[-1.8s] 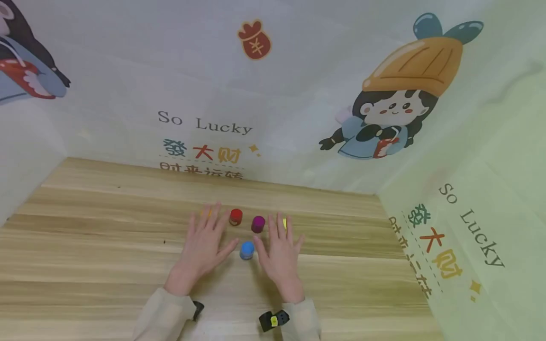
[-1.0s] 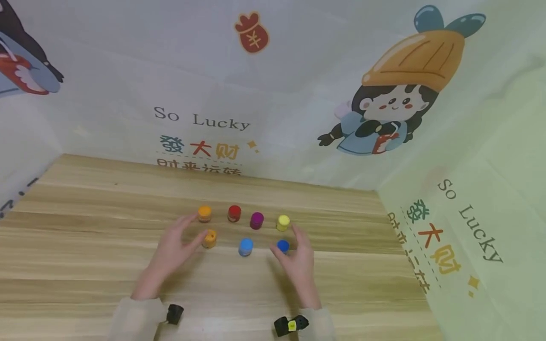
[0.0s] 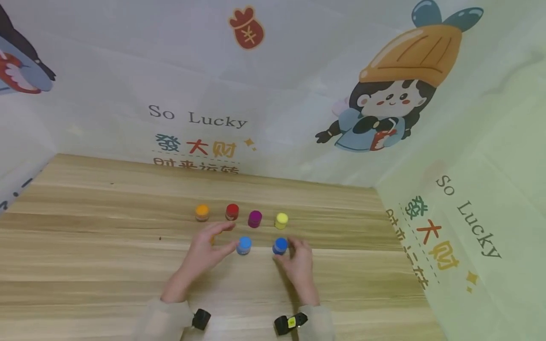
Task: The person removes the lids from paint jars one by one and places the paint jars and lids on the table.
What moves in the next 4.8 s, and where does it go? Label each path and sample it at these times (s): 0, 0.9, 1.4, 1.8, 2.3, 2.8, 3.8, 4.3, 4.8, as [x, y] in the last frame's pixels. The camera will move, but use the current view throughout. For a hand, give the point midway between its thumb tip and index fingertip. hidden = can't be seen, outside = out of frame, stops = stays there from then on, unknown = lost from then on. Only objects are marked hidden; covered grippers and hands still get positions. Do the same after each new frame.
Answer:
dark blue paint jar: [280, 249] [274, 241] [264, 220] [257, 213] [252, 213] [250, 215] [248, 217] stops
dark blue lid: [281, 243] [274, 234] [264, 212] [257, 203] [251, 203] [248, 205] [246, 209] stops
left hand: [233, 229] [257, 226] [254, 210] [251, 202] [250, 204] [247, 204] [244, 207] stops
right hand: [274, 242] [265, 235] [256, 216] [249, 209] [243, 209] [243, 211] [240, 213] stops

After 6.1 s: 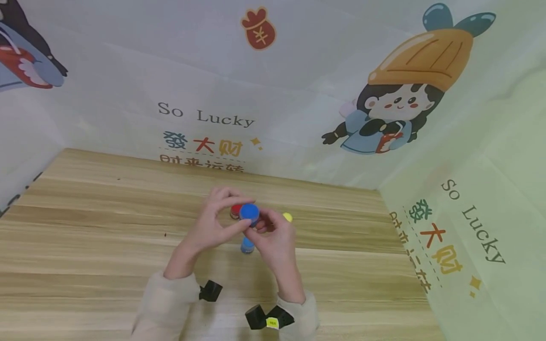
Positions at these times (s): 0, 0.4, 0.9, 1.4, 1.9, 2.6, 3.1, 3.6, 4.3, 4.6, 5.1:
dark blue paint jar: [251, 220] [249, 219] [252, 220] [251, 218] [272, 218] [304, 228] [311, 245] [313, 249] stops
dark blue lid: [249, 211] [248, 212] [250, 212] [248, 209] [202, 197] [157, 203] [152, 218] [148, 227] stops
left hand: [249, 208] [248, 212] [248, 210] [246, 208] [204, 196] [163, 201] [157, 215] [154, 223] [164, 216] [190, 216] [225, 224]
right hand: [243, 216] [243, 215] [244, 216] [244, 217] [263, 217] [292, 225] [300, 241] [302, 245] [305, 246] [304, 249] [289, 239]

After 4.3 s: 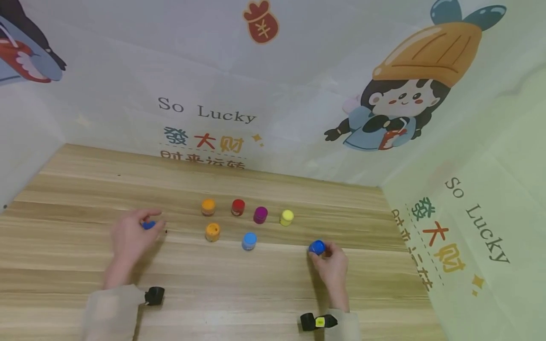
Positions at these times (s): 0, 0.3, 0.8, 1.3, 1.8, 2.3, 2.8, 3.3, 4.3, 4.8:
light blue paint jar: [248, 244] [248, 244] [248, 244] [248, 244] [250, 243] [255, 234] [257, 227] [254, 229] [250, 232] [249, 233]
light blue lid: [249, 239] [249, 239] [249, 239] [249, 239] [251, 238] [255, 226] [257, 218] [253, 220] [250, 223] [248, 225]
left hand: [165, 212] [190, 213] [226, 221] [248, 228] [246, 225] [246, 220] [251, 217] [251, 219] [249, 220] [247, 223]
right hand: [306, 244] [305, 246] [290, 236] [251, 235] [243, 236] [244, 227] [248, 222] [244, 225] [241, 226] [240, 228]

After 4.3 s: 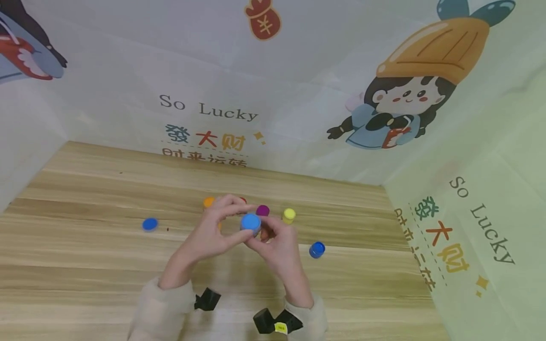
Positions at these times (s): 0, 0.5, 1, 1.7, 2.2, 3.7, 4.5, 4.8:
light blue paint jar: [252, 231] [250, 233] [250, 233] [248, 233] [249, 233] [252, 229] [279, 228] [279, 228]
light blue lid: [251, 223] [250, 224] [249, 224] [248, 224] [248, 224] [243, 218] [156, 203] [139, 207]
left hand: [250, 218] [249, 222] [247, 222] [248, 223] [248, 221] [241, 217] [161, 204] [147, 207]
right hand: [242, 225] [241, 226] [240, 227] [240, 227] [240, 227] [241, 227] [267, 225] [267, 226]

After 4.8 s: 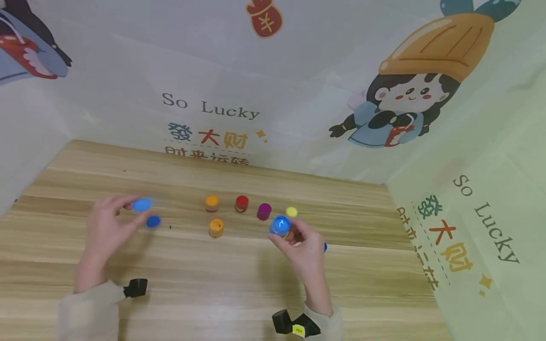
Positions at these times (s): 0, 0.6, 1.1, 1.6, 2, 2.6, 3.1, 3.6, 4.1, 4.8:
light blue paint jar: [281, 226] [283, 228] [285, 228] [295, 232] [299, 240] [314, 261] [312, 275] stops
light blue lid: [142, 205] [126, 223] stops
orange paint jar with smudged lid: [216, 227] [216, 227] [216, 227] [216, 227] [216, 227] [216, 227] [218, 225] [218, 226] [218, 225] [233, 227]
left hand: [150, 204] [134, 220] [135, 223] [158, 214] [209, 216] [218, 217] [218, 218] [217, 220] [217, 221] [231, 226]
right hand: [268, 224] [270, 225] [275, 224] [284, 227] [287, 236] [302, 256] [301, 268] [300, 270] [300, 262] [261, 247]

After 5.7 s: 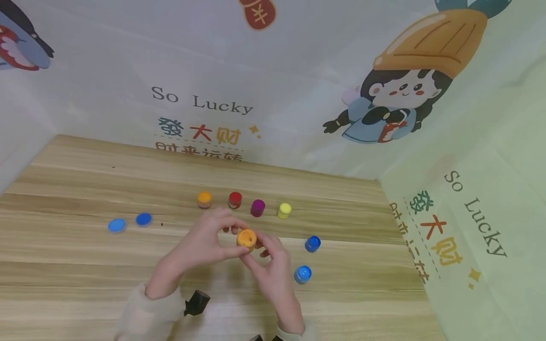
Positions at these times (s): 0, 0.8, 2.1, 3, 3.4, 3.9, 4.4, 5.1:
orange paint jar with smudged lid: [247, 240] [244, 233] [241, 234] stops

